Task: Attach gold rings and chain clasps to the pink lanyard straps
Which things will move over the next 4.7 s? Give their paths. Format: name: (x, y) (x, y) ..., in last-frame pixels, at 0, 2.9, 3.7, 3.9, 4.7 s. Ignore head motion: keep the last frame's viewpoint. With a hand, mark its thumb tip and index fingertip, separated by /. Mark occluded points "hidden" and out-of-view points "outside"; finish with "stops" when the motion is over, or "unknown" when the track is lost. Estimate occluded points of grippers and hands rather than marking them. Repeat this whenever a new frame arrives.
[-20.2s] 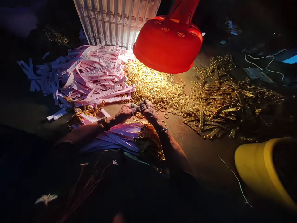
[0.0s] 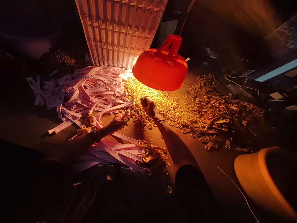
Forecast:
pink lanyard strap: (124, 116) (135, 122) (137, 122) (138, 133) (134, 154)
left hand: (131, 120)/(131, 121) (138, 121)/(135, 122) (139, 123)/(133, 125) (142, 132)/(136, 133) (143, 154)/(136, 157)

